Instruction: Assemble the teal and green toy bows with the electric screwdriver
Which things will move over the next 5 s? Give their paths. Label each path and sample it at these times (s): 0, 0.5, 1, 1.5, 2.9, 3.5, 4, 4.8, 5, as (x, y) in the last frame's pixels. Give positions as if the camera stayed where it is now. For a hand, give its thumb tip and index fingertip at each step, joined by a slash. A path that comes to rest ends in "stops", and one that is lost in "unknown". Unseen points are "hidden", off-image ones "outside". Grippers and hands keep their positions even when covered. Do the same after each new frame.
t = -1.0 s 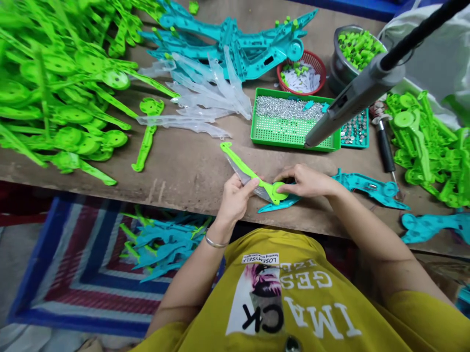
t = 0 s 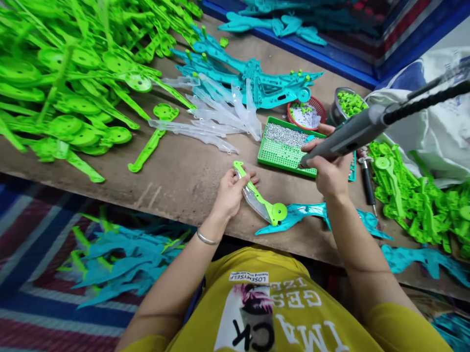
gray electric screwdriver: (345, 137) (301, 114) (290, 112) (255, 120) (291, 112) (292, 176) (304, 146) (292, 109) (298, 109)
left hand: (254, 176)/(244, 170) (254, 177)/(242, 170) (253, 178)/(240, 166) (256, 177)/(240, 164) (258, 186)/(246, 176) (259, 186)/(247, 174) (258, 185)/(245, 175) (261, 187)/(245, 174) (262, 188)/(245, 173)
right hand: (305, 148)/(314, 129) (272, 110)/(271, 111) (263, 113)/(269, 115) (228, 133)/(232, 129) (266, 113)/(271, 113) (259, 186)/(262, 177) (267, 159)/(269, 148) (266, 113)/(270, 115) (270, 107)/(272, 109)

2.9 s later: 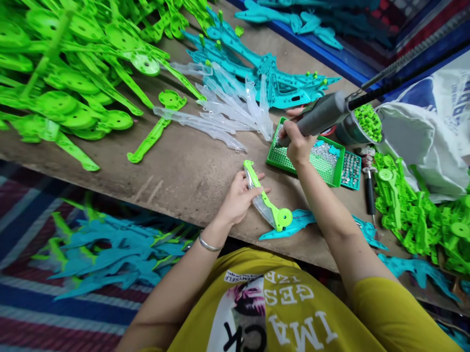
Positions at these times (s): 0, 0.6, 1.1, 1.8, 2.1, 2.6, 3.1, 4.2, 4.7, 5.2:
gray electric screwdriver: (316, 118) (322, 188) (340, 159) (316, 116) (323, 116) (356, 148) (321, 119) (366, 230) (348, 245) (377, 247)
right hand: (285, 116)/(289, 115) (275, 192)/(278, 182) (288, 165)/(288, 152) (285, 115)/(287, 116) (292, 110)/(290, 111) (320, 139)/(311, 138) (290, 114)/(292, 116) (309, 218)/(314, 205) (290, 228)/(294, 217) (311, 224)/(314, 208)

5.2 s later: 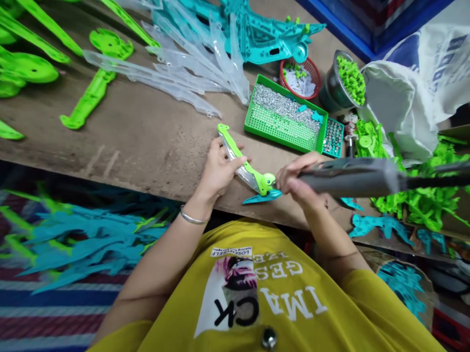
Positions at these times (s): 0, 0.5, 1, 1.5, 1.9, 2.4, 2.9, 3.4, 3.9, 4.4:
green bow limb with clear blade insert: (244, 165) (265, 159) (246, 155) (223, 149) (202, 144) stops
teal bow body with wires: (323, 198) (334, 186) (311, 180) (289, 174) (272, 170) (260, 171) (259, 173) (256, 173) (263, 176) (275, 181)
gray electric screwdriver: (344, 179) (353, 127) (315, 98) stops
green bow limb half with round hub: hidden hidden hidden (374, 174) (318, 188) (310, 187) (314, 187) (317, 185) (325, 190) (335, 190)
left hand: (250, 159)/(232, 141) (285, 196)/(290, 169) unknown
right hand: (287, 180)/(290, 166) (314, 150)/(329, 128) (376, 182)/(371, 175) (376, 179)/(371, 168) (340, 196)/(327, 192) (329, 185)/(321, 189) (323, 178)/(322, 186) (325, 193)/(316, 182) (319, 226)/(319, 220) (332, 199)/(325, 193)

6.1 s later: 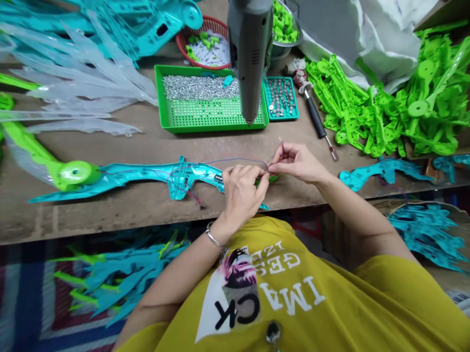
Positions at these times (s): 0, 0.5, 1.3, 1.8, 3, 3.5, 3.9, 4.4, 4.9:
left hand: (267, 173)/(265, 180) (270, 193)/(268, 181) (267, 194)/(273, 183) (264, 193)/(273, 182) (267, 185)/(263, 180) (267, 188)/(262, 189) (270, 191)/(267, 190) (267, 194)/(270, 184) (264, 197)/(269, 190)
right hand: (266, 172)/(274, 164) (274, 175)/(274, 163) (271, 175)/(266, 168) (274, 176)/(271, 169) (274, 184)/(276, 174) (275, 188)/(273, 181) (276, 188)/(271, 184) (279, 182)/(279, 174) (280, 179)/(277, 177)

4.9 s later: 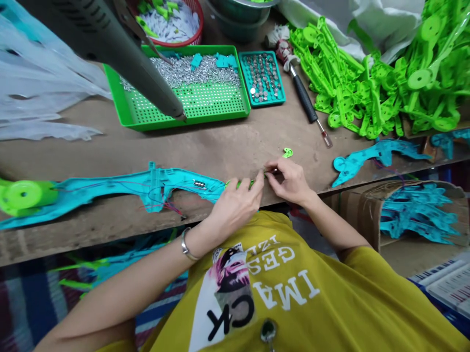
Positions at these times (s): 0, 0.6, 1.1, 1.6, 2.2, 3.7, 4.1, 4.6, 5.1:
left hand: (253, 194)/(259, 185) (255, 193)/(263, 188) (257, 192)/(262, 192) (256, 192)/(260, 191) (256, 193)/(259, 191) (241, 185)/(238, 189) (239, 184)/(237, 190) (230, 199)/(237, 196) (216, 183)/(215, 187)
right hand: (270, 173)/(266, 171) (282, 167)/(277, 169) (282, 163)/(274, 162) (281, 164)/(279, 163) (281, 174)/(273, 176) (253, 179)/(256, 180) (254, 179)/(252, 180) (258, 182)/(240, 191) (259, 181)/(239, 189)

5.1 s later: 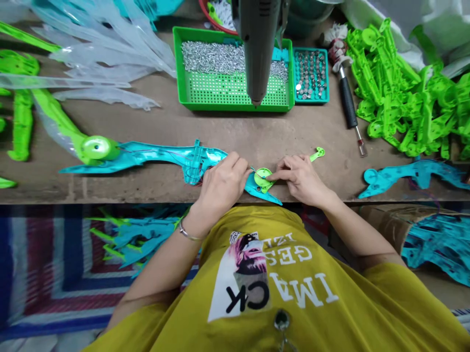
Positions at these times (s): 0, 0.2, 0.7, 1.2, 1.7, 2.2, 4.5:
left hand: (247, 170)/(244, 173) (248, 170)/(245, 174) (247, 172)/(244, 175) (236, 167)/(238, 172) (237, 164)/(239, 170) (243, 158)/(243, 158) (240, 164)/(243, 165)
right hand: (286, 176)/(266, 181) (287, 176)/(268, 180) (263, 183)/(255, 182) (253, 181)/(247, 177) (255, 182)/(248, 178) (252, 183)/(247, 178) (433, 29)/(447, 8)

